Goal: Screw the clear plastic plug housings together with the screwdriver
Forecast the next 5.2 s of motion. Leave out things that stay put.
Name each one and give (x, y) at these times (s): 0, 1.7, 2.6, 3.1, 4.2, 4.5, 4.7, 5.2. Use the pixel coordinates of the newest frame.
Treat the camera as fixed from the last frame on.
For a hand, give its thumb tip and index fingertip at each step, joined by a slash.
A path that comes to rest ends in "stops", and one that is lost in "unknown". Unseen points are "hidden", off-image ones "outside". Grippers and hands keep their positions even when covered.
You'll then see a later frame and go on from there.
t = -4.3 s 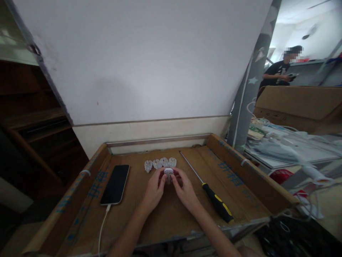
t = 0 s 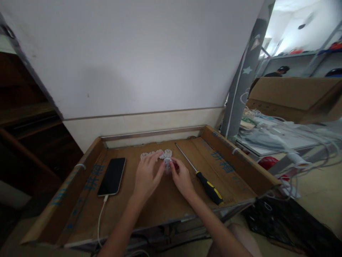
black and yellow screwdriver: (200, 177) hidden (189, 154) (188, 157) (220, 164) (222, 166) (219, 165) (219, 162)
clear plastic plug housing: (167, 165) (149, 163) (154, 166) (147, 164) (167, 177) (166, 178) (166, 177) (166, 174)
left hand: (164, 166)/(163, 158) (144, 162)/(147, 156) (149, 163)/(154, 159) (141, 162)/(145, 159) (167, 172)/(167, 171) (166, 173)/(167, 172) (167, 173)/(169, 172) (168, 176)/(166, 164)

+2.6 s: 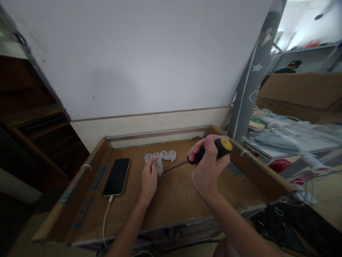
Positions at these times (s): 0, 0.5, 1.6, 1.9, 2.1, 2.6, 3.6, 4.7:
black and yellow screwdriver: (196, 157) (195, 160) (231, 169) (233, 171) (230, 170) (230, 167) (211, 164) (193, 156)
clear plastic plug housing: (159, 166) (151, 165) (171, 178) stops
left hand: (153, 164)/(158, 160) (145, 163)/(150, 160) (171, 173)/(171, 171) (171, 174)/(171, 173) (172, 174)/(173, 173) (173, 177)/(171, 165) (174, 181)/(171, 173) (175, 181)/(171, 173)
right hand: (208, 136)/(206, 144) (210, 137)/(208, 146) (292, 141)/(271, 153) (304, 144)/(279, 155) (289, 142)/(268, 152) (297, 134)/(272, 147) (243, 124)/(241, 140) (205, 119)/(206, 132)

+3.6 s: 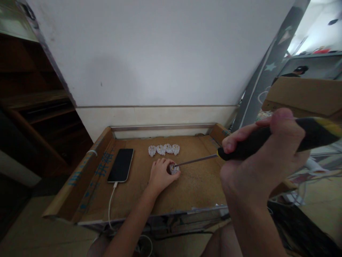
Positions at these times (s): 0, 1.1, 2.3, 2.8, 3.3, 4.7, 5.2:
black and yellow screwdriver: (235, 150) (214, 143) (195, 131) (194, 128) (195, 129) (190, 127) (195, 123)
clear plastic plug housing: (174, 168) (174, 168) (175, 170) (175, 170) (174, 177) stops
left hand: (178, 172)/(174, 165) (179, 173)/(175, 165) (178, 173)/(178, 161) (179, 173)/(177, 162) (176, 179)/(173, 164) stops
right hand: (277, 110)/(271, 127) (232, 105)/(229, 120) (210, 92)/(203, 91) (185, 97)/(182, 104) (164, 109)/(176, 121) (169, 99)/(176, 109) (202, 89)/(183, 84)

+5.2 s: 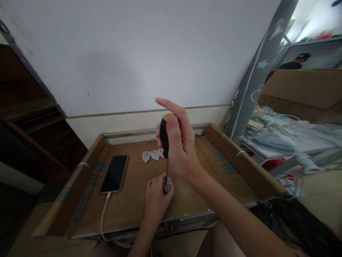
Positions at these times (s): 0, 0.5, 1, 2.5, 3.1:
right hand: (169, 116)/(156, 105) (165, 122)/(150, 126) (150, 120)/(137, 133) (140, 119)/(144, 119) (150, 121)/(140, 124)

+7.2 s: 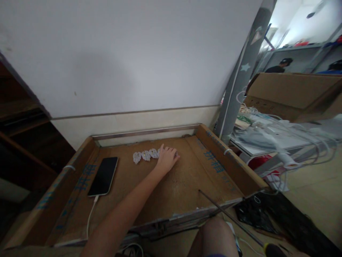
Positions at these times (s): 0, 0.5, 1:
left hand: (180, 156)/(178, 153) (177, 151)/(174, 142) (124, 229)/(122, 212)

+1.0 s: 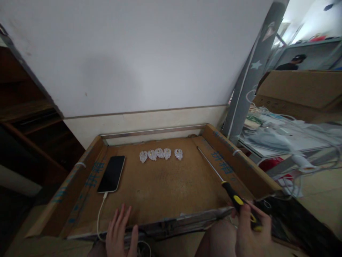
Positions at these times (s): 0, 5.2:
black and yellow screwdriver: (228, 188) (201, 174)
clear plastic plug housing: (143, 156) (149, 164)
left hand: (132, 226)/(130, 209) (151, 163)/(152, 155)
right hand: (244, 211)/(249, 205) (221, 189)/(225, 185)

